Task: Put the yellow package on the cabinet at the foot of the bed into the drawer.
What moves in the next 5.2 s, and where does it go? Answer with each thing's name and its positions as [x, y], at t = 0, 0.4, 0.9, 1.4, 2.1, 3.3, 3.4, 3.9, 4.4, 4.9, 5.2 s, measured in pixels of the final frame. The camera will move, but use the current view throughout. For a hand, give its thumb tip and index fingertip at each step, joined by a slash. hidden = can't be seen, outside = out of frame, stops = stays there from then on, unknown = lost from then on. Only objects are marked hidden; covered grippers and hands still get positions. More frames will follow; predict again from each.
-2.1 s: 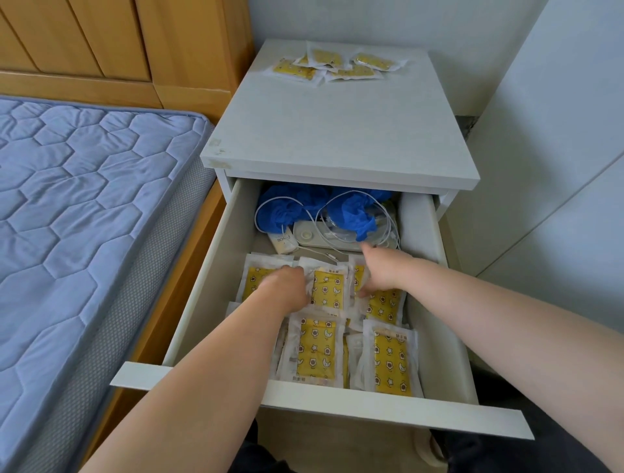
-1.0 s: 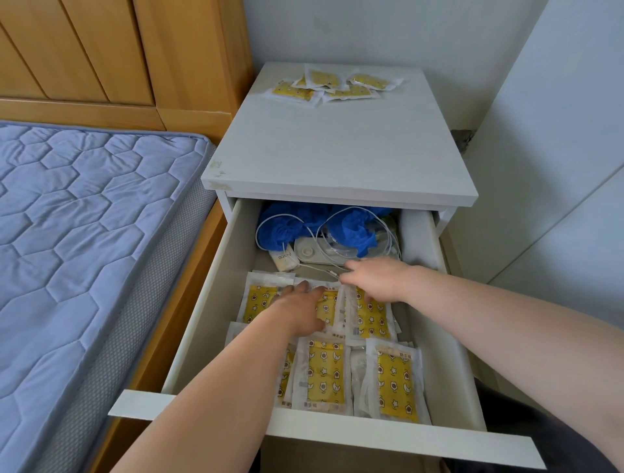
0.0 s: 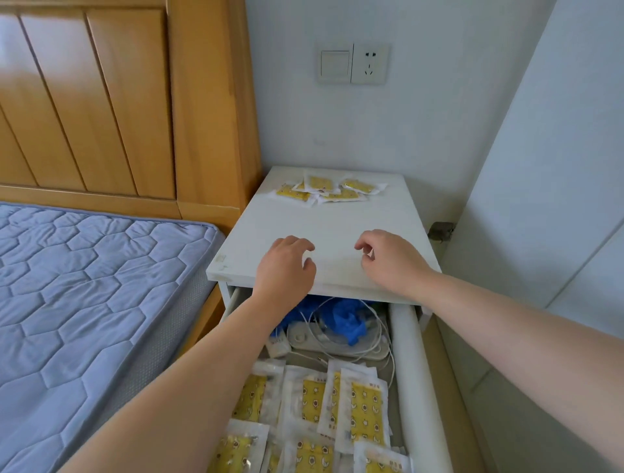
yellow packet with white edges: [360, 185] [360, 185] [360, 185] [360, 185] [361, 192] [394, 240] [391, 239] [402, 226] [356, 253] [357, 258] [386, 238]
yellow packet with white edges: [321, 183] [321, 183] [315, 180] [319, 206] [348, 256] [348, 256] [348, 256] [348, 256] [367, 266] [366, 266] [388, 244]
yellow packet with white edges: [300, 185] [300, 185] [300, 185] [296, 203] [300, 221] [300, 221] [300, 221] [300, 221] [300, 221] [300, 221] [304, 224]
yellow packet with white edges: [293, 194] [293, 194] [293, 194] [301, 219] [305, 225] hidden hidden [314, 245] stops
left hand: [307, 252]/[312, 239] [289, 228]/[283, 208] [284, 221]/[278, 202] [295, 216]/[289, 190] [318, 224]/[315, 195] [314, 240]/[317, 224] [314, 240]/[317, 224] [321, 242]/[318, 225] stops
right hand: [366, 250]/[355, 243] [328, 224]/[328, 208] [305, 202]/[297, 195] [327, 209]/[326, 210] [344, 209]/[344, 197] [385, 239]/[404, 238] [387, 236]/[402, 234] [386, 225]/[398, 226] [344, 248]/[369, 243] [349, 256]/[356, 251] [377, 237]/[380, 231]

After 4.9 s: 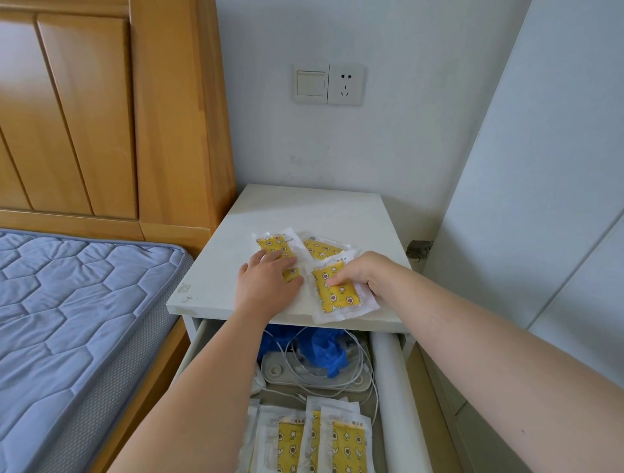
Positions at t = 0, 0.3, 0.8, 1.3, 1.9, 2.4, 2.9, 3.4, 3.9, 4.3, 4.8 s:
yellow packet with white edges: [336, 285] [367, 263] [379, 259] [378, 259] [380, 299] [356, 393] [339, 409] stops
yellow packet with white edges: [346, 295] [369, 270] [381, 264] [379, 264] [373, 302] [343, 380] [332, 403] stops
yellow packet with white edges: [277, 247] [279, 249] [299, 262] [304, 264] [323, 297] [306, 404] [251, 405] [234, 449] [231, 462] [239, 462] [236, 467]
yellow packet with white edges: [289, 274] [289, 274] [289, 274] [281, 291] [320, 342] [316, 430] [251, 405] [233, 449] [227, 459] stops
left hand: [299, 270]/[294, 251] [299, 271]/[291, 249] [292, 247]/[282, 273] [301, 294]/[277, 267] [315, 308]/[306, 299] [310, 400]/[317, 383] [239, 375]/[232, 370] [216, 428]/[198, 388] [233, 457]/[243, 389] [249, 450]/[249, 390] [231, 437]/[239, 393]
right hand: [328, 284]/[336, 279] [358, 263]/[360, 256] [370, 251]/[377, 247] [371, 253]/[376, 245] [369, 291]/[363, 280] [336, 379]/[347, 365] [324, 394]/[330, 382] stops

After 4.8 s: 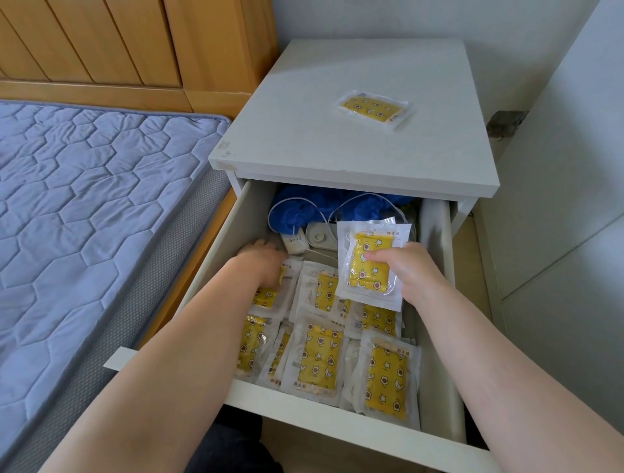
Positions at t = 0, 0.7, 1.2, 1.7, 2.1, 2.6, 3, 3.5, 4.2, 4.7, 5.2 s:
yellow packet with white edges: [371, 262] [338, 280] [279, 307] [249, 343] [250, 347] [257, 343] [262, 339] stops
yellow packet with white edges: [369, 264] [343, 288] [286, 306] [256, 341] [257, 346] hidden hidden hidden hidden hidden hidden
yellow packet with white edges: [372, 107] [372, 107] [372, 107] [372, 107] [372, 107] [372, 107] [368, 106] [345, 151] [325, 230] [329, 309] [329, 351]
left hand: [278, 281]/[285, 250] [335, 250]/[334, 241] [283, 276]/[289, 272] [261, 314]/[270, 295] [267, 333]/[276, 307] [322, 236]/[328, 233] [301, 211]/[307, 195] [293, 202]/[305, 198] [312, 220]/[313, 216] [315, 278]/[312, 278] [318, 309]/[317, 314]
right hand: [361, 254]/[368, 245] [341, 271]/[339, 261] [340, 271]/[341, 264] [340, 273]/[345, 261] [341, 275]/[345, 262] [361, 250]/[350, 244] [370, 130]/[372, 113] [346, 181]/[355, 144] [341, 196]/[339, 200] [334, 291]/[337, 284] [332, 313]/[334, 301]

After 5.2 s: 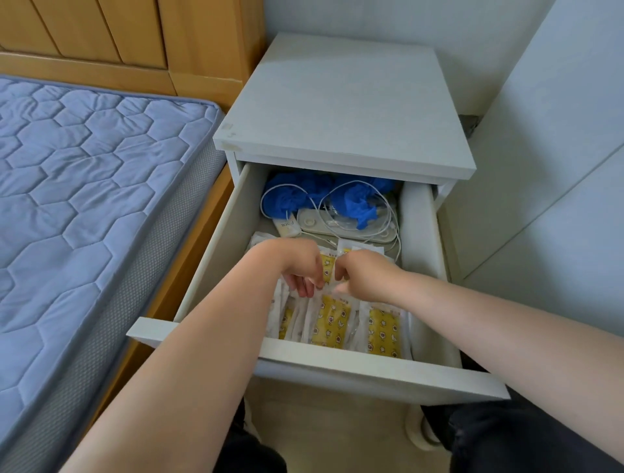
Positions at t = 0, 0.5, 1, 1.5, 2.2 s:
white cabinet drawer: [324, 297] [324, 297] [324, 291] [330, 244] [325, 217]
left hand: [320, 282]/[319, 287] [359, 388]/[357, 347] [367, 340]/[349, 317] [373, 255]/[349, 235] [371, 194]/[367, 139]
right hand: [333, 285]/[333, 275] [404, 345]/[412, 348] [416, 347]/[427, 345] [413, 257]/[418, 253] [393, 200]/[415, 141]

